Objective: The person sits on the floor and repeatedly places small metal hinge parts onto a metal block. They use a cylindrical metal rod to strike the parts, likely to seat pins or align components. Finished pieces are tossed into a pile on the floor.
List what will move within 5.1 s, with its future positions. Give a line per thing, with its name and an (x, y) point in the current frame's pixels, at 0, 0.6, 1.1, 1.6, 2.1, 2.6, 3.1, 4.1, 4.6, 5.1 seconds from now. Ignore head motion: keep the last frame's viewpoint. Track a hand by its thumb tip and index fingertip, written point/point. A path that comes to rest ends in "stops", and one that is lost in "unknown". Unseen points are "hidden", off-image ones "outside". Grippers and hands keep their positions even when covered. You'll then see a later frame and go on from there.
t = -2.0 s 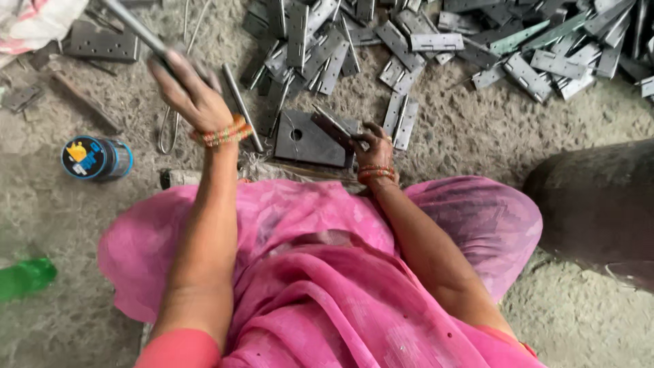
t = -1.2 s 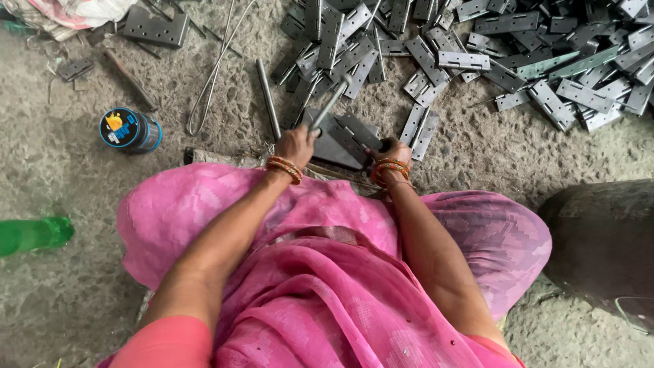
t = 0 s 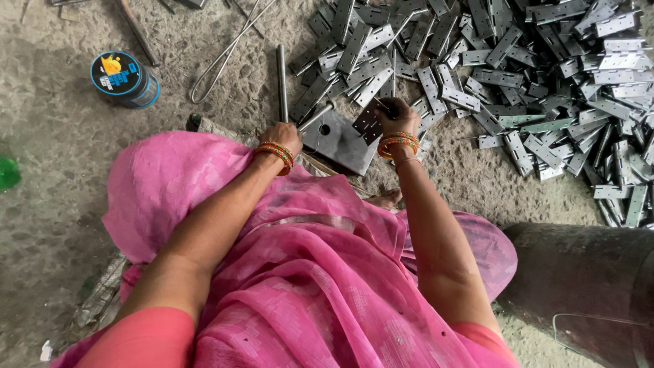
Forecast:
steel striking rod with bolt head: (315, 118) (340, 103) (367, 87) (379, 120) (272, 78) (248, 79) (243, 91) stops
steel butt hinge: (370, 122) (373, 122) (371, 129) (372, 136) (384, 142) (423, 157) stops
steel butt hinge: hidden hidden hidden hidden hidden hidden (311, 79) (334, 103) (338, 104) (321, 124)
left hand: (300, 132)/(291, 137) (345, 6)/outside (340, 103)/(335, 111) (355, 125)/(348, 122) (269, 87)/(268, 99) (250, 101)/(246, 96) (304, 94)/(298, 82) (322, 109)/(335, 95) (326, 117)/(323, 103) (307, 134)/(307, 126)
right hand: (374, 107)/(380, 97) (367, 114)/(370, 111) (365, 117)/(367, 112) (363, 124)/(366, 120) (385, 120)/(393, 112) (433, 136)/(450, 126) (423, 129)/(440, 117) (422, 121)/(430, 111) (410, 125)/(418, 115) (354, 144)/(359, 134)

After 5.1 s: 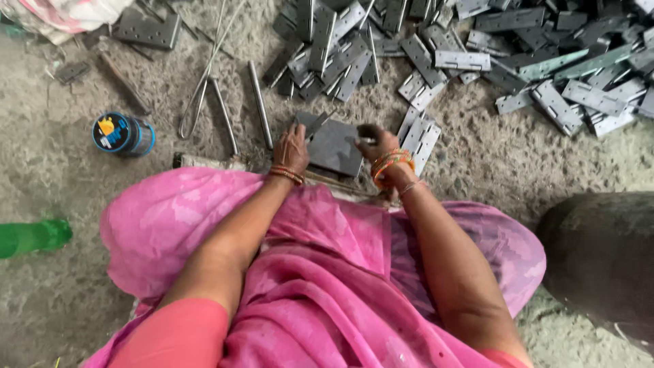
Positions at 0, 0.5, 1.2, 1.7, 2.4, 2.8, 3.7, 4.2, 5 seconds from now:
steel striking rod with bolt head: (224, 117) (224, 117) (224, 117) (224, 117) (223, 102) (223, 105) (342, 89) outside (251, 35)
steel butt hinge: (317, 126) (381, 104) (349, 124) (330, 124) (350, 119) (347, 115) (345, 118) (342, 118) (351, 126)
left hand: (305, 139)/(303, 131) (353, 126)/(354, 120) (333, 122)/(339, 125) (343, 115)/(339, 107) (235, 127)/(232, 128) (225, 119)/(238, 124) (311, 117)/(309, 110) (152, 41)/(155, 25) unknown
right hand: (354, 140)/(359, 127) (365, 111)/(368, 104) (369, 128)/(369, 125) (368, 131)/(391, 81) (367, 123)/(371, 116) (353, 129)/(354, 118) (331, 121)/(328, 108) (327, 117)/(325, 103) (320, 115)/(316, 101)

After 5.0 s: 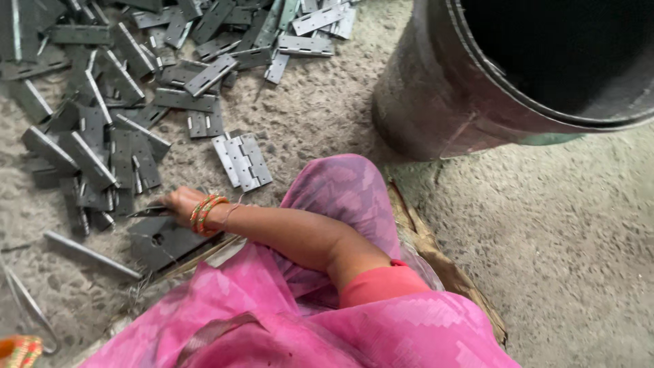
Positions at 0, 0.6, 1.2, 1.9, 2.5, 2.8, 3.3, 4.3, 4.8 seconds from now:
steel striking rod with bolt head: outside (71, 206) (138, 219) (78, 290) (86, 284) stops
steel butt hinge: (153, 212) (174, 208) (172, 209) (237, 165) stops
steel butt hinge: hidden hidden hidden hidden hidden hidden (149, 160) (44, 203) (163, 201)
right hand: (156, 211)/(141, 205) (194, 195)/(183, 187) (192, 193)/(181, 184) (245, 101)/(239, 88) (217, 117)/(211, 112) (217, 142)/(210, 133) (209, 150)/(200, 139) (211, 156)/(201, 148) (212, 183)/(202, 178)

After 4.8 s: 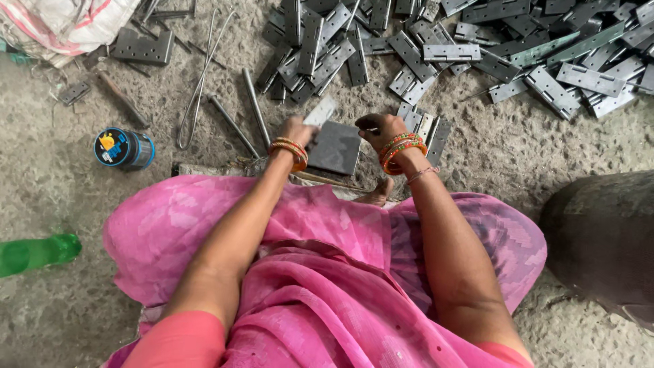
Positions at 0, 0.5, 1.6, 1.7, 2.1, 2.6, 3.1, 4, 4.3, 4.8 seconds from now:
steel striking rod with bolt head: (234, 126) (234, 126) (234, 126) (234, 126) (234, 126) (234, 126) (234, 126) (220, 112) (190, 62) (324, 131)
steel butt hinge: (319, 113) (320, 125) (376, 104) (374, 106) (367, 110) (367, 113) (361, 119) (343, 131) (337, 133) (346, 135)
left hand: (317, 125)/(314, 118) (316, 143)/(311, 136) (364, 123)/(350, 117) (361, 125)/(347, 121) (344, 129)/(339, 121) (341, 133)/(338, 125) (300, 107)/(298, 108) (252, 122)/(254, 131) (213, 90)/(228, 91) (317, 149)/(311, 148)
right hand: (362, 132)/(358, 121) (369, 137)/(365, 127) (368, 105)/(369, 99) (361, 111)/(364, 99) (356, 116)/(360, 102) (361, 117)/(365, 106) (364, 130)/(373, 111) (354, 143)/(360, 135) (350, 144)/(355, 136) (354, 150)/(356, 146)

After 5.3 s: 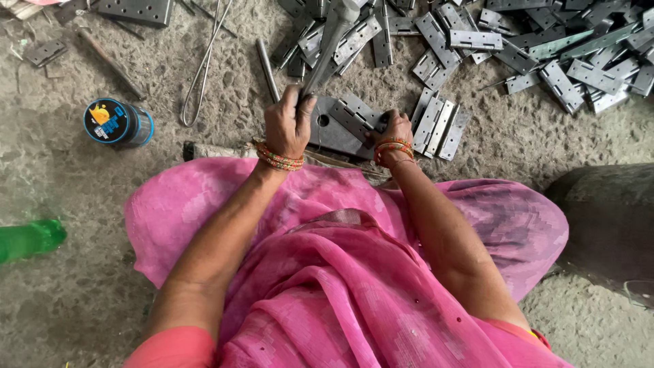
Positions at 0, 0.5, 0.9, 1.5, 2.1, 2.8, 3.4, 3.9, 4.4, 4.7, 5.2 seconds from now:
steel striking rod with bolt head: (327, 51) (345, 127) (351, 121) (312, 74) outside (309, 16) (317, 29) (359, 99) (228, 97) (233, 92) (242, 97)
steel butt hinge: (357, 117) (372, 120) (373, 123) (376, 99) (360, 98) (359, 99) (360, 106) (363, 108) (409, 115) (439, 123) (439, 123)
left hand: (313, 95)/(309, 94) (326, 133)/(317, 135) (327, 135)/(319, 136) (307, 101)/(300, 108) (318, 69)/(319, 46) outside (305, 69)/(305, 67) (341, 117)/(335, 112) (239, 97)/(248, 104) (260, 106)/(254, 113) (295, 130)/(296, 112)
right hand: (366, 135)/(388, 118) (377, 135)/(396, 133) (376, 136)/(396, 133) (367, 100)/(374, 99) (352, 99)/(359, 86) (351, 100)/(359, 85) (351, 105)/(359, 94) (353, 107)/(359, 99) (397, 108)/(413, 101) (451, 101)/(472, 84) (568, 216)/(577, 210)

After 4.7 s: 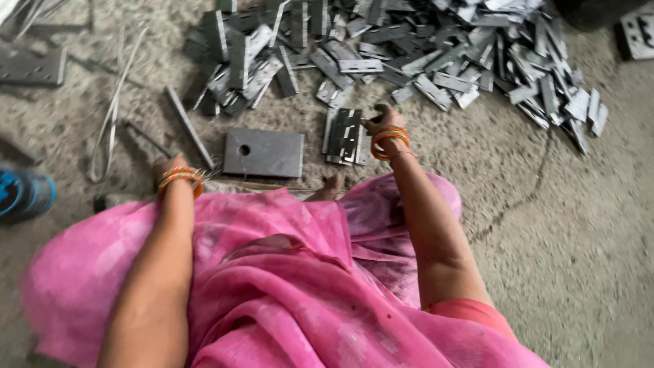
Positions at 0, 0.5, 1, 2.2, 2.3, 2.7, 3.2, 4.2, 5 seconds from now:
steel butt hinge: hidden hidden hidden hidden hidden hidden (215, 36) (216, 43) (215, 139)
left hand: (180, 150)/(176, 158) (222, 167)/(220, 150) (251, 201)/(275, 192) (240, 195)/(247, 184) (251, 202)/(257, 191) (238, 210)/(241, 202) (241, 212)/(246, 207) (246, 90)/(225, 70) (218, 148)/(210, 151)
right hand: (355, 117)/(368, 101) (468, 191)/(474, 185) (429, 275)/(458, 277) unknown

